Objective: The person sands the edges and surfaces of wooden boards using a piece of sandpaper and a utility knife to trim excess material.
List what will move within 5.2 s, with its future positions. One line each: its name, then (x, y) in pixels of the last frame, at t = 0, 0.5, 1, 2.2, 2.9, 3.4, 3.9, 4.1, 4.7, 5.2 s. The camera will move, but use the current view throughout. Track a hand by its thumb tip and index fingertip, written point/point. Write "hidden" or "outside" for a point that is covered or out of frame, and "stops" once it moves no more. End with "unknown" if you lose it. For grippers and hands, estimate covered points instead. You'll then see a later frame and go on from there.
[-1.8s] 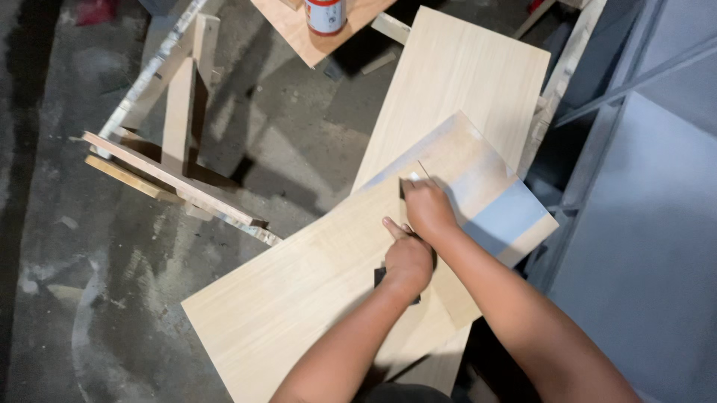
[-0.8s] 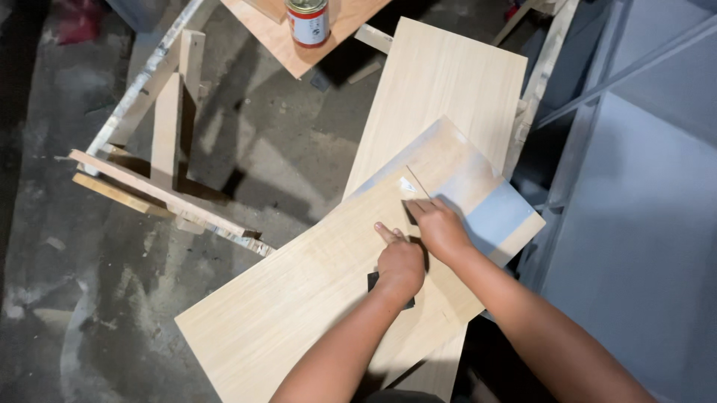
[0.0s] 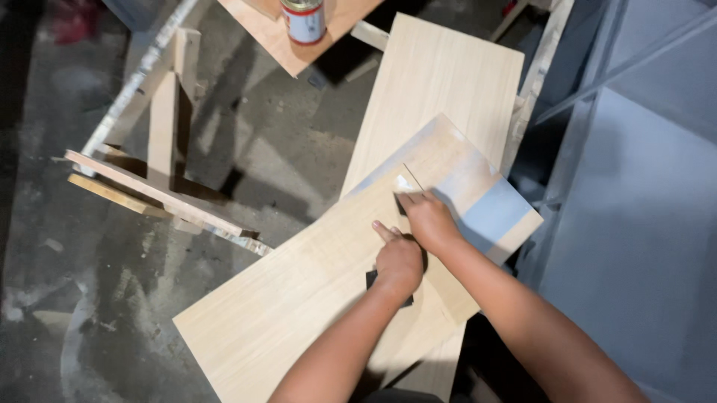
dark metal scraper blade: (402, 203) (406, 205) (402, 200) (405, 200) (401, 198) (408, 200) (402, 196) (390, 186) (404, 198) (396, 187)
right hand: (407, 208)/(395, 196) (413, 210)/(400, 199) (407, 204)/(395, 195) (412, 202)/(400, 194) (409, 202)/(399, 194) (418, 204)/(407, 196) (409, 201)/(400, 193) (399, 189)/(390, 183) (412, 202)/(401, 195) (403, 190)/(395, 183)

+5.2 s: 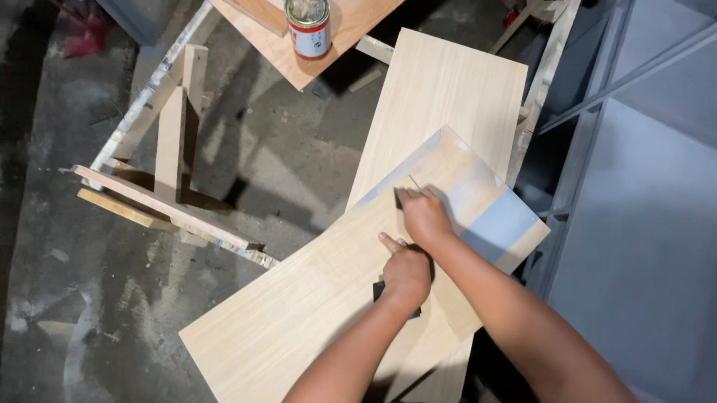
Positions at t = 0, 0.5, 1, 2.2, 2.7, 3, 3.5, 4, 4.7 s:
dark metal scraper blade: (400, 198) (397, 188) (399, 199) (413, 173) (491, 257) (525, 323) (543, 391) outside outside
dark metal scraper blade: (391, 299) (392, 294) (391, 297) (392, 294) (398, 306) (414, 357) outside outside outside
left hand: (412, 267)/(403, 246) (411, 266)/(402, 242) (412, 267)/(403, 244) (408, 267)/(399, 243) (413, 277)/(402, 257) (466, 327)/(457, 286) (520, 379)/(522, 368) outside outside
right hand: (408, 201)/(399, 194) (408, 194)/(397, 188) (410, 200)/(400, 197) (426, 178)/(414, 163) (492, 259)/(487, 242) (512, 316)/(518, 306) (535, 386)/(543, 373) outside outside

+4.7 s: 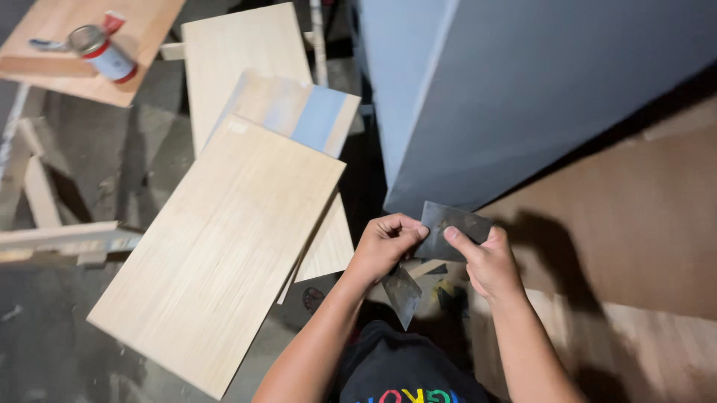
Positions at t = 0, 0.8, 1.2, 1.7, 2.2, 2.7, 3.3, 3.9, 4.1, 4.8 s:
dark metal scraper blade: (453, 233) (363, 228) (348, 226) (344, 184) (340, 223) (357, 194) (347, 226) (365, 192) (342, 207) (333, 248)
dark metal scraper blade: (401, 296) (344, 282) (330, 289) (326, 305) (323, 281) (336, 309) (325, 285) (336, 310) (323, 312) (312, 333)
left hand: (425, 234)/(424, 229) (331, 215)/(332, 215) (318, 222)/(317, 222) (303, 235)/(315, 256) (303, 221)/(303, 218) (323, 254)/(325, 254) (307, 218)/(305, 214) (322, 254)/(327, 252) (296, 234)/(311, 255) (327, 265)/(333, 262)
right hand: (440, 226)/(444, 214) (346, 228)/(346, 219) (333, 222)/(336, 213) (342, 175)/(340, 169) (332, 218)/(329, 213) (355, 188)/(354, 183) (338, 219)/(337, 217) (364, 187)/(364, 184) (346, 212)/(335, 203) (327, 249)/(321, 246)

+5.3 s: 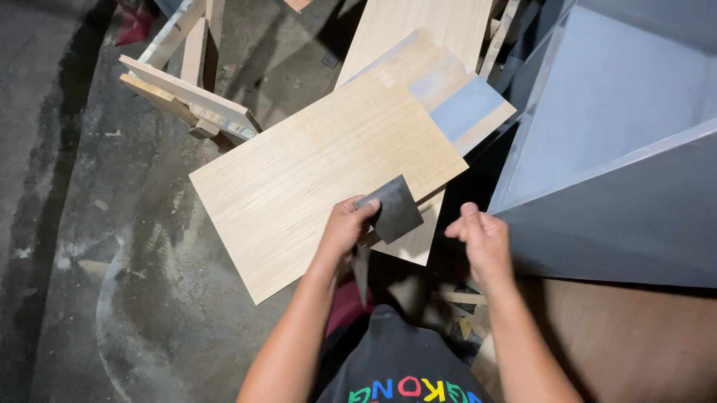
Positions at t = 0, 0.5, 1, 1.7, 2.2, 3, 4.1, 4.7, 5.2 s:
dark metal scraper blade: (391, 209) (373, 212) (378, 167) (453, 113) (452, 100) stops
dark metal scraper blade: (361, 272) (442, 200) (406, 170) (475, 108) (472, 100) stops
left hand: (380, 203)/(380, 208) (336, 169)/(358, 178) (354, 137)/(370, 144) (377, 150)/(377, 149) (397, 171)/(398, 151) (386, 224)/(385, 184) (214, 265)/(224, 259) (196, 251)/(240, 245) (247, 226)/(238, 218)
right hand: (467, 203)/(447, 228) (446, 200)/(444, 196) (414, 165)/(421, 158) (488, 106)/(502, 102) (412, 176)/(411, 152) (422, 175)/(430, 153) (223, 325)/(223, 325) (250, 246)/(259, 210) (362, 159)/(364, 137)

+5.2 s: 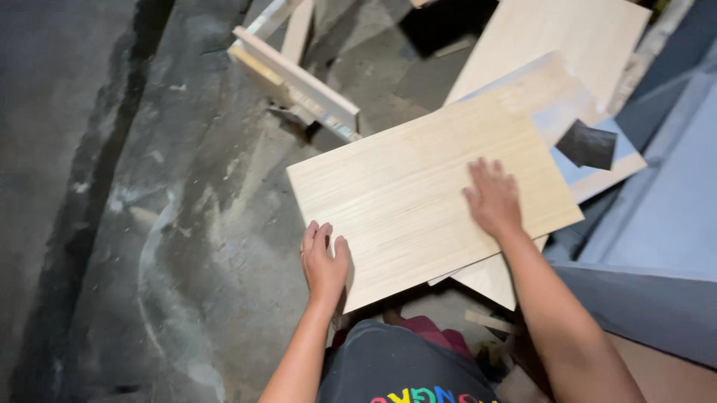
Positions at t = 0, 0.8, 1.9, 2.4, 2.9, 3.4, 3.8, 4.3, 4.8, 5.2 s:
light wooden board: (431, 199) (431, 199) (431, 199) (431, 199) (431, 199) (435, 178) (433, 135) (431, 127) (432, 128) (429, 135)
left hand: (342, 241)/(330, 228) (328, 223)/(319, 214) (274, 260)/(292, 249) (259, 267)/(277, 259) (316, 256)/(338, 263) (288, 223)/(309, 225) (242, 196)/(268, 186) (230, 200)/(260, 184) (268, 195)/(256, 186) (226, 215)/(229, 203)
right hand: (465, 189)/(470, 165) (353, 201)/(343, 176) (319, 212)/(321, 177) (328, 275)/(311, 248) (391, 271)/(382, 232) (508, 225)/(486, 199) (506, 151)/(487, 139) (490, 131)/(475, 121) (487, 138)/(472, 126) (475, 141)/(466, 133)

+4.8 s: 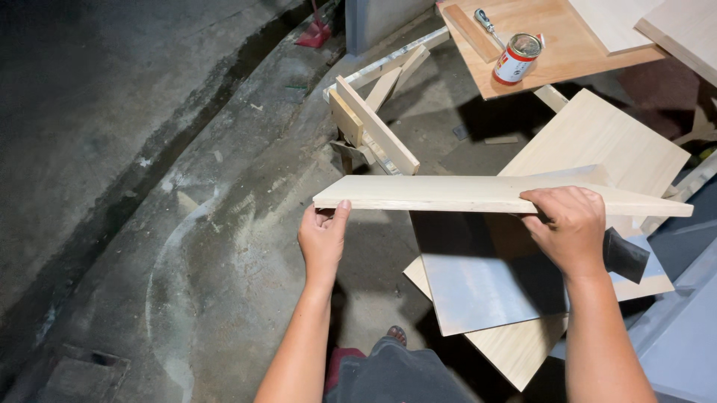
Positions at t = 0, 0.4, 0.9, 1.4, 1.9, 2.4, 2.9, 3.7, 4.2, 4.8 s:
light wooden board: (487, 194) (484, 198) (481, 200) (483, 192) (482, 187) (460, 188) (418, 179) (379, 193) (316, 221) (252, 185)
left hand: (344, 204)/(334, 195) (304, 211)/(307, 203) (486, 261)/(484, 210) (397, 240)/(391, 198) (323, 222)/(290, 187) (469, 203)/(470, 181) (362, 197)/(360, 191) (334, 228)/(327, 221) (274, 253)/(265, 249) (206, 188)/(195, 178)
right hand: (536, 212)/(525, 199) (525, 212)/(519, 203) (513, 213)/(508, 200) (512, 203)/(508, 191) (512, 193)/(510, 181) (474, 193)/(478, 179) (522, 195)/(577, 159) (433, 187)/(443, 141) (386, 164)/(390, 146) (354, 182)/(370, 158)

